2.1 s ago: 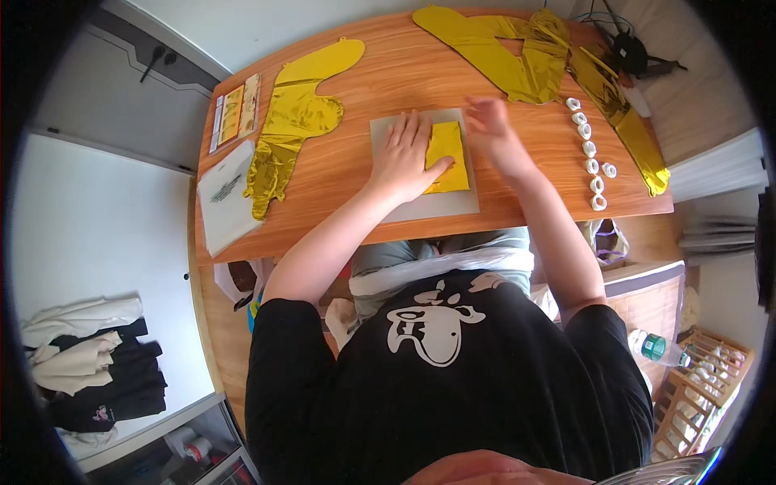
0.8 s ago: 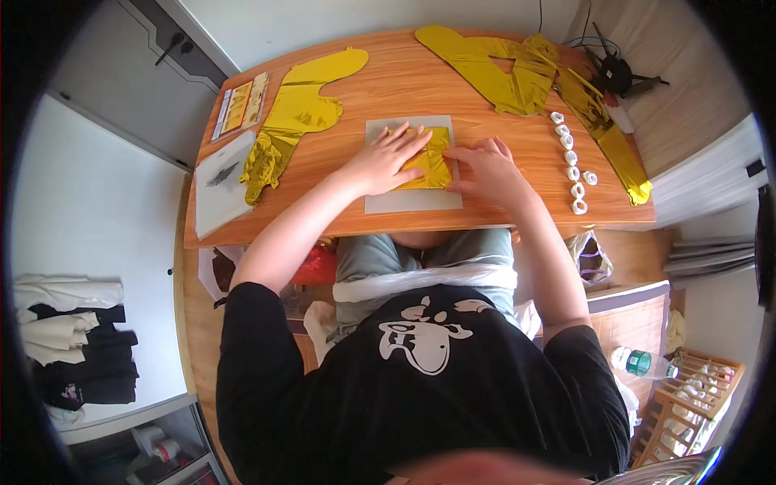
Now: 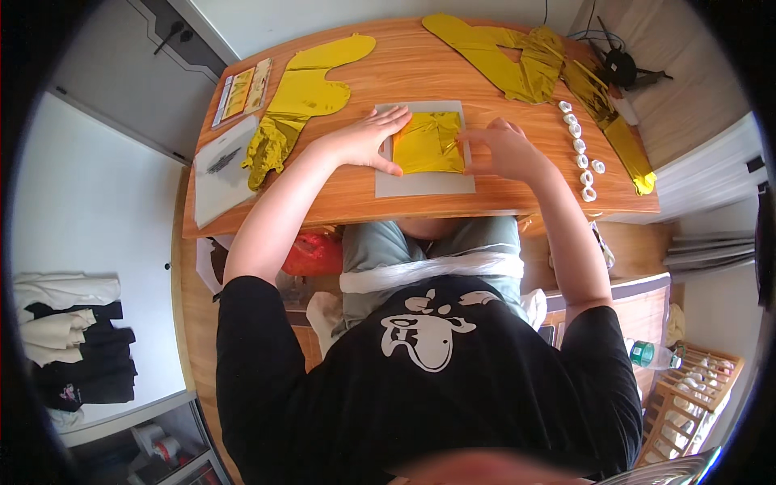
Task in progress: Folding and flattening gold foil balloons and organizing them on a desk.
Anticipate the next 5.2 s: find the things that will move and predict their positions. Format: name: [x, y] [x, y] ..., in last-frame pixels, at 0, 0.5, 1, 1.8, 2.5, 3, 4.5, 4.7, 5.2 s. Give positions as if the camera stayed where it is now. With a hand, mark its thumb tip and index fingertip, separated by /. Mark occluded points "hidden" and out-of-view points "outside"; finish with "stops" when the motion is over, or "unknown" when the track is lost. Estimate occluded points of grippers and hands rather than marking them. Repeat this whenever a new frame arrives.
folded gold foil balloon: [428, 143] [428, 143] [428, 143] [428, 143] [428, 143] [428, 143] hidden [477, 156] [468, 172]
grey backing card: [423, 150] [423, 150] [423, 150] [423, 150] [423, 150] [423, 150] hidden [471, 161] [463, 177]
clear plastic bag with warning text: [224, 167] [224, 167] [224, 167] [229, 169] [223, 171] [218, 170] [375, 173] stops
left hand: [397, 176]/[408, 113] [398, 178]/[406, 112] [389, 174]/[388, 133] [204, 189]/[205, 201] [185, 194]/[188, 196] [190, 217]/[180, 214] [410, 184]/[399, 150] [405, 180]/[400, 151] [415, 180]/[403, 148]
right hand: [468, 164]/[464, 135] [405, 158]/[415, 110] [405, 165]/[415, 114] [412, 163]/[421, 115] [409, 162]/[418, 113] [416, 166]/[419, 117] unknown

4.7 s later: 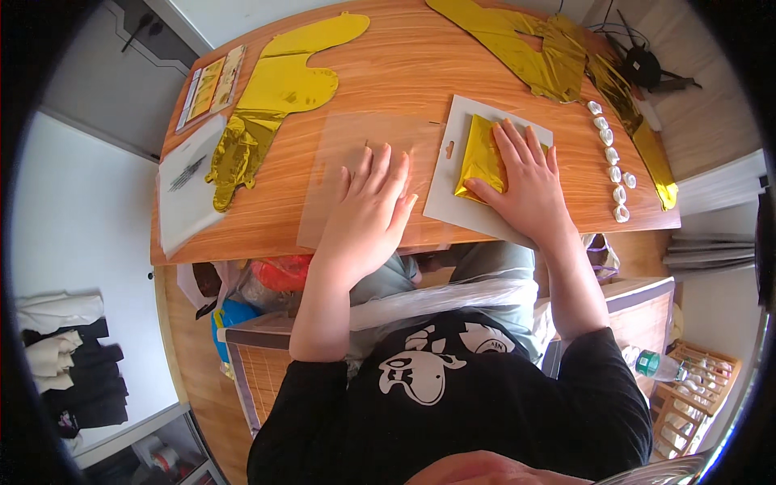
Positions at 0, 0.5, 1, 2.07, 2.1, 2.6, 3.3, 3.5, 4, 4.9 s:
folded gold foil balloon: [500, 165] [492, 186] [476, 184] [425, 204] [422, 205] [371, 202] [352, 202] [351, 204] [364, 227] [438, 209]
grey backing card: [490, 170] [482, 191] [463, 190] [416, 207] [412, 208] [367, 205] [349, 205] [348, 208] [360, 228] [424, 206]
clear plastic bag with warning text: [367, 182] [376, 185] [380, 184] [355, 208] [354, 209] [358, 208] [348, 207] [348, 210] [362, 230] [430, 211]
left hand: [411, 196]/[403, 157] [423, 195]/[407, 153] [415, 194]/[406, 154] [384, 241]/[363, 162] [383, 240]/[362, 162] [392, 231]/[377, 157] [375, 209]/[366, 156] [374, 214]/[366, 158] [392, 255]/[390, 188] [441, 262]/[455, 205]
right hand: [474, 181]/[501, 126] [463, 210]/[488, 144] [453, 192]/[463, 140] [390, 236]/[410, 147] [387, 237]/[406, 146] [363, 199]/[384, 129] [413, 227]/[402, 196] [411, 236]/[400, 208] [430, 283]/[423, 272] [461, 278]/[448, 282]

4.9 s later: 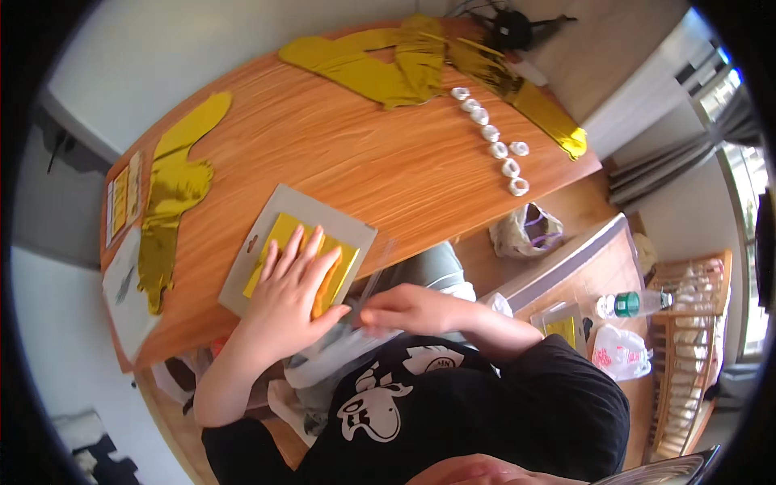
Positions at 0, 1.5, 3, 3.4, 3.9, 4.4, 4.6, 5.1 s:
folded gold foil balloon: [301, 267] [318, 222] [319, 227] [318, 226] [321, 218] stops
grey backing card: [298, 264] [317, 222] [318, 226] [317, 226] [318, 220] stops
clear plastic bag with warning text: [303, 268] [321, 225] [322, 228] [322, 227] [321, 222] stops
left hand: [341, 306]/[334, 249] [371, 273]/[358, 220] [371, 265]/[364, 218] [374, 262]/[363, 217] [374, 256]/[365, 208] [371, 256]/[367, 208] stops
right hand: [369, 314]/[364, 319] [519, 69]/[525, 71] [395, 216]/[399, 210] [397, 209]/[402, 203] [396, 265]/[386, 251] [425, 228]/[416, 213] [431, 235]/[426, 222] [437, 217]/[432, 204]

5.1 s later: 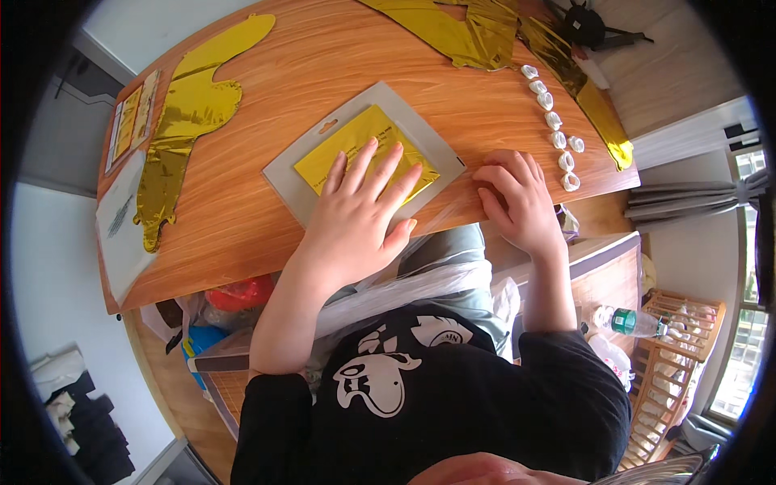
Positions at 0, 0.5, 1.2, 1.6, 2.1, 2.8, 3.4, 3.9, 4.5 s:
folded gold foil balloon: [366, 165] [366, 165] [365, 165] [366, 165] [367, 165] [366, 167] [373, 205] [375, 216] [360, 218]
grey backing card: [364, 164] [364, 163] [364, 163] [365, 163] [366, 163] [366, 164] [372, 203] [372, 218] [357, 218]
clear plastic bag with warning text: [366, 167] [366, 168] [366, 166] [365, 167] [368, 166] [367, 167] [373, 206] [372, 218] [357, 218]
right hand: [487, 192]/[486, 177] [492, 195]/[487, 179] [493, 195]/[487, 182] [488, 188]/[487, 179] [494, 198]/[495, 192] [558, 290]/[548, 291] [450, 262]/[447, 229] [459, 257]/[456, 247] [448, 262]/[452, 255]

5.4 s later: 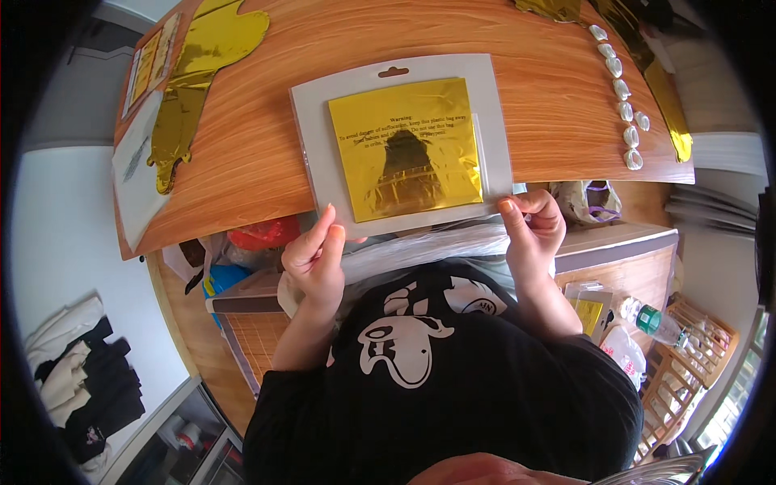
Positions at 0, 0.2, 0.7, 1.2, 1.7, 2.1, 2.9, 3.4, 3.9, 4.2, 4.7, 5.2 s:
folded gold foil balloon: [406, 149] [406, 147] [404, 149] [401, 158] [404, 169] [388, 206] [431, 219] [609, 322] [610, 341] [588, 322] stops
grey backing card: [403, 145] [403, 143] [400, 144] [398, 153] [401, 163] [385, 198] [424, 206] [606, 324] [612, 342] [589, 322] stops
clear plastic bag with warning text: [403, 145] [403, 143] [400, 144] [398, 153] [401, 163] [385, 198] [424, 206] [606, 324] [612, 342] [589, 322] stops
left hand: [335, 227]/[330, 203] [332, 222]/[325, 197] [326, 220]/[317, 196] [315, 222]/[308, 196] [276, 286]/[289, 224] [425, 254]/[426, 249] [355, 266]/[341, 240] [544, 336]/[560, 288] outside outside [426, 458]/[454, 463] [431, 264]/[435, 251]
right hand: [501, 201]/[513, 208] [503, 200]/[518, 207] [508, 195]/[523, 206] [506, 203]/[510, 193] [496, 217]/[493, 209] [465, 248]/[466, 236] [465, 270]/[452, 258] [616, 295]/[619, 284] [620, 334]/[620, 332] [609, 316]/[627, 306] [620, 257]/[623, 246] [457, 272]/[428, 270]

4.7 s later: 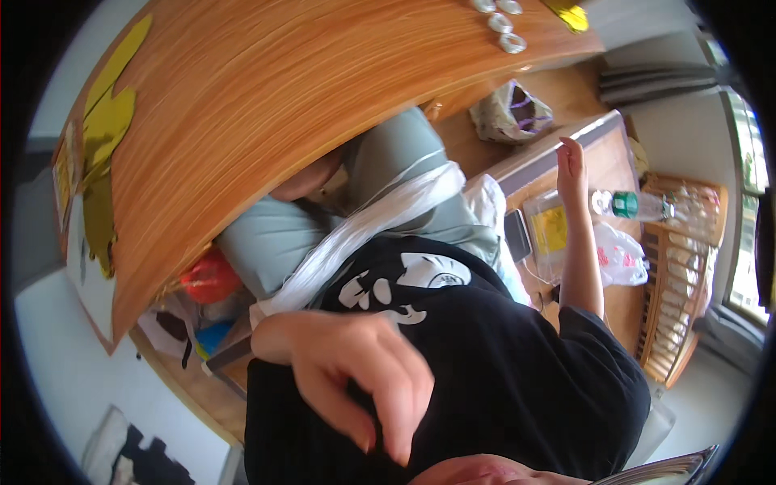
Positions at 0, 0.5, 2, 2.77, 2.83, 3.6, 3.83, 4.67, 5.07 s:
left hand: [378, 438]/[411, 436] [352, 238]/[350, 224] [232, 281]/[232, 286] [231, 283]/[233, 290] [230, 286]/[232, 291] [185, 297]/[183, 294] [164, 361]/[158, 354] [159, 417]/[152, 409] unknown
right hand: [561, 153]/[559, 141] [357, 232]/[334, 243] [219, 271]/[223, 269] [223, 254]/[216, 258] [226, 254]/[218, 258] [531, 445]/[446, 455] [478, 406]/[393, 371] outside outside

